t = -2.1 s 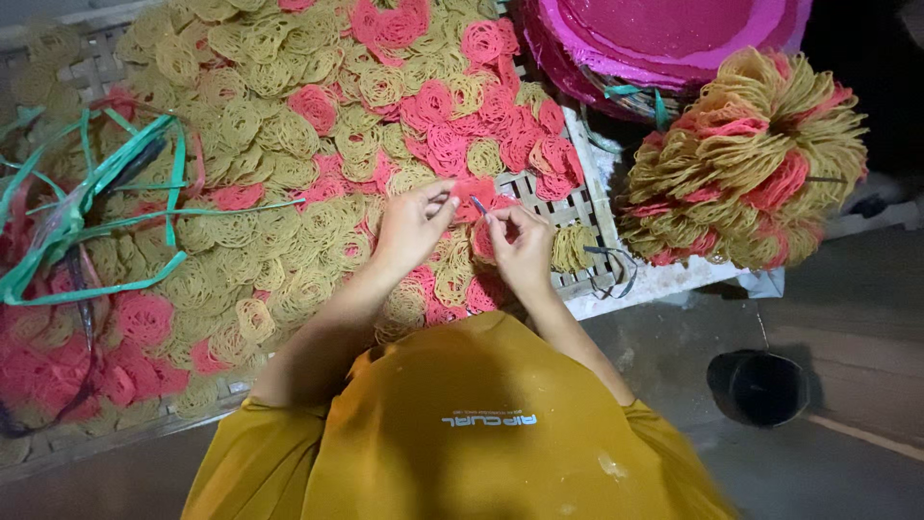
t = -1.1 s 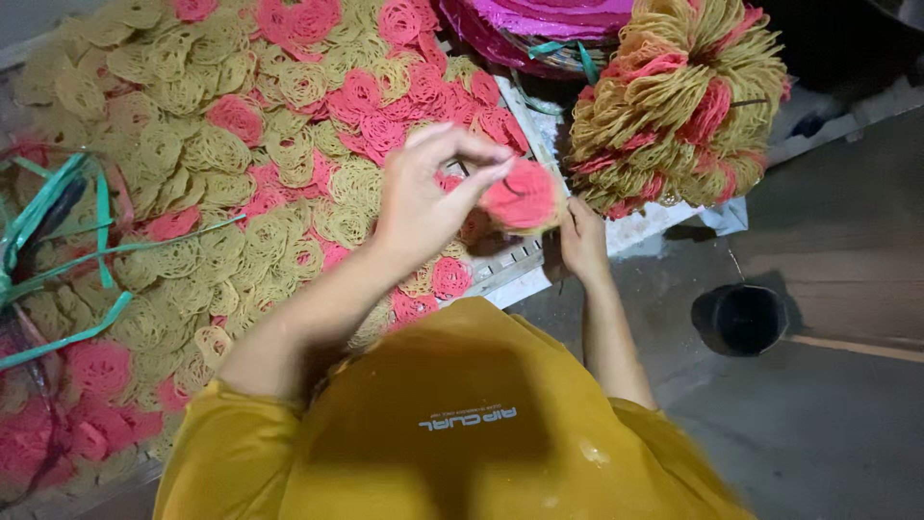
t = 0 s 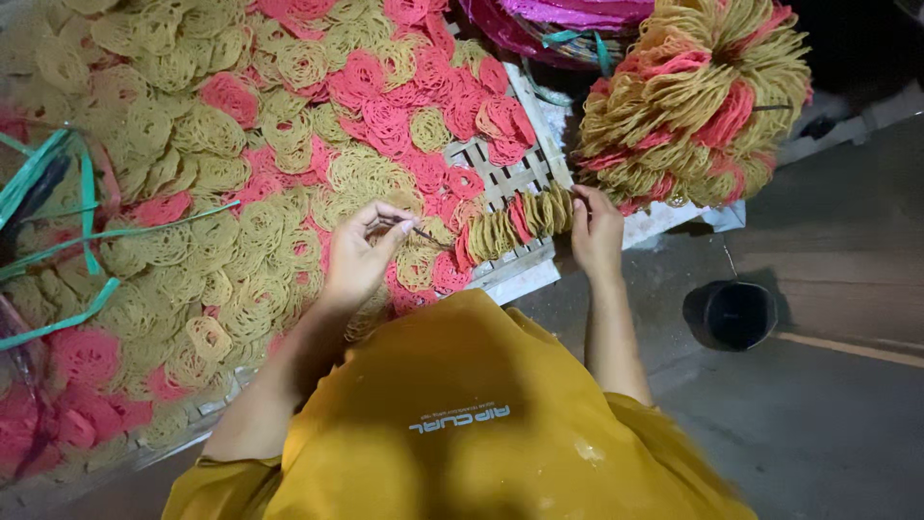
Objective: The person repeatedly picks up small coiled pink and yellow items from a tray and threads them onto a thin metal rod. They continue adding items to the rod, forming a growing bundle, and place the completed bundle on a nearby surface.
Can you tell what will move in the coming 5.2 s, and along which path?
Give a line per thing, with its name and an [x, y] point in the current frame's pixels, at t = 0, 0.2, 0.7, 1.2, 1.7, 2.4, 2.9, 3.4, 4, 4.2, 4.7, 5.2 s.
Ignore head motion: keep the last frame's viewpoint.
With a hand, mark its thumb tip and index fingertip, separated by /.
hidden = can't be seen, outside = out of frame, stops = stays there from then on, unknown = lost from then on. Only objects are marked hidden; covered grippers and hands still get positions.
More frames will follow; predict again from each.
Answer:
string of threaded coiled crackers: [517, 224] [504, 230] [547, 213] [528, 215] [528, 214] [538, 212] [533, 214] [529, 215] [532, 212] [535, 211] [530, 213] [526, 214]
yellow coiled cracker: hidden hidden [397, 183] [394, 174] [430, 197] hidden hidden hidden hidden hidden hidden hidden
yellow coiled cracker: hidden hidden hidden hidden hidden [413, 184] [417, 194] [433, 191] hidden hidden hidden hidden
yellow coiled cracker: hidden hidden hidden hidden hidden hidden hidden hidden [392, 171] [398, 169] [408, 180] [434, 192]
left hand: [409, 226]/[410, 220] [431, 231]/[431, 225] [418, 197]/[391, 157] [380, 172]/[386, 143] [419, 192]/[438, 179] [415, 204]/[405, 156] [400, 185]/[415, 174] [419, 194]/[429, 174] [450, 216]/[467, 197] [415, 172]/[402, 131] [400, 176]/[408, 153] [419, 195]/[430, 179]
right hand: [577, 195]/[577, 181] [522, 213]/[515, 197] [497, 182]/[487, 180] [441, 201]/[443, 199] [440, 197]/[444, 197] [465, 207]/[456, 205] [451, 211]/[455, 209] [446, 207]/[452, 209] [472, 217]/[467, 205] [471, 210]/[462, 211] [450, 200]/[452, 199] [447, 201]/[451, 200]

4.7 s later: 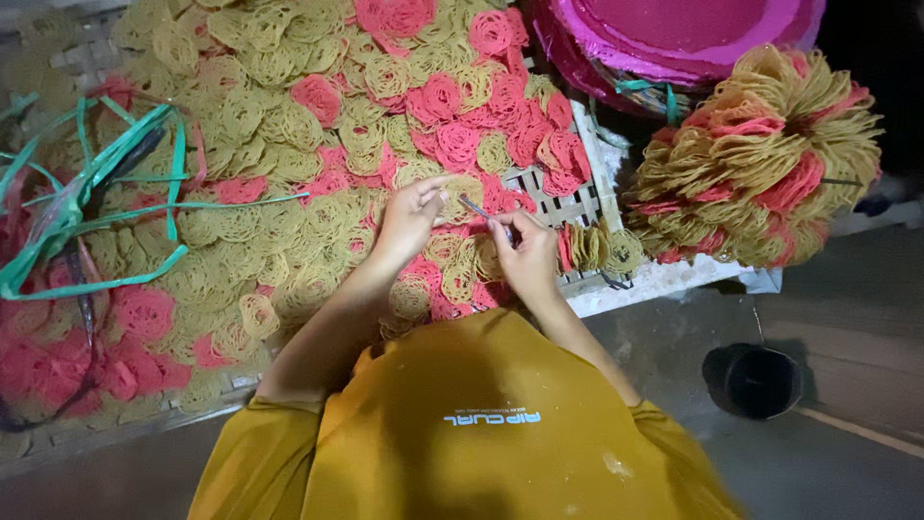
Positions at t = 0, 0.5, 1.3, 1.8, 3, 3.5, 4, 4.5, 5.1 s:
yellow coiled cracker: [458, 196] [482, 213] hidden hidden hidden hidden hidden hidden hidden
yellow coiled cracker: hidden [418, 178] [419, 177] [438, 195] hidden hidden hidden hidden hidden
yellow coiled cracker: hidden hidden hidden hidden [423, 202] [437, 197] [476, 213] hidden hidden
left hand: [449, 192]/[461, 172] [465, 212]/[479, 199] [428, 191]/[408, 158] [426, 179]/[439, 158] [446, 250]/[444, 211] [427, 202]/[434, 175] [461, 210]/[481, 201] [463, 225]/[476, 198] [375, 184]/[388, 184]
right hand: [494, 222]/[496, 221] [492, 223]/[495, 222] [500, 232]/[494, 223] [472, 226]/[472, 225] [501, 229]/[493, 221] [475, 228]/[479, 227] [480, 221]/[485, 221] [496, 232]/[488, 238] [482, 229]/[477, 225]

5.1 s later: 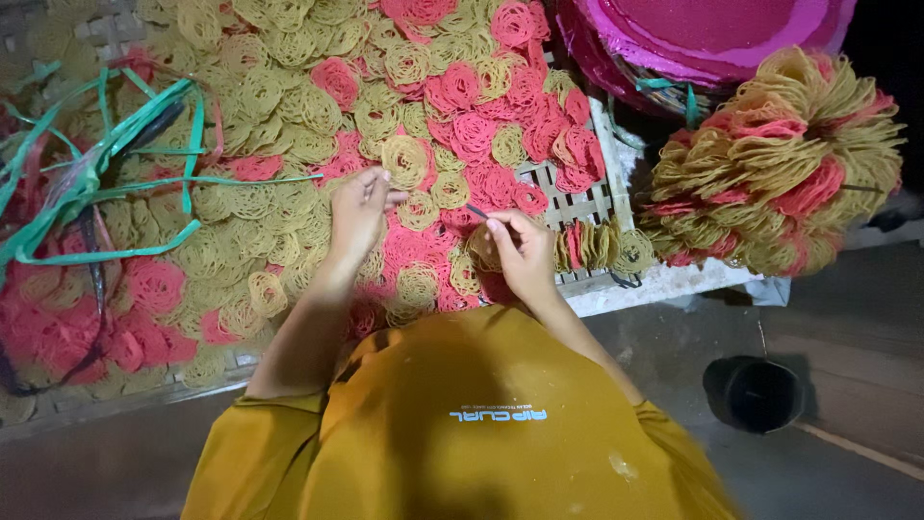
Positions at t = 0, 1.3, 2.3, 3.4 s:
yellow coiled cracker: [404, 160] [490, 207] hidden hidden
yellow coiled cracker: hidden hidden [454, 178] [497, 239]
left hand: [388, 172]/[400, 173] [469, 228]/[485, 204] [445, 184]/[455, 166] [415, 196]/[407, 150]
right hand: [492, 223]/[486, 219] [493, 218]/[495, 216] [501, 221]/[501, 218] [520, 222]/[512, 219]

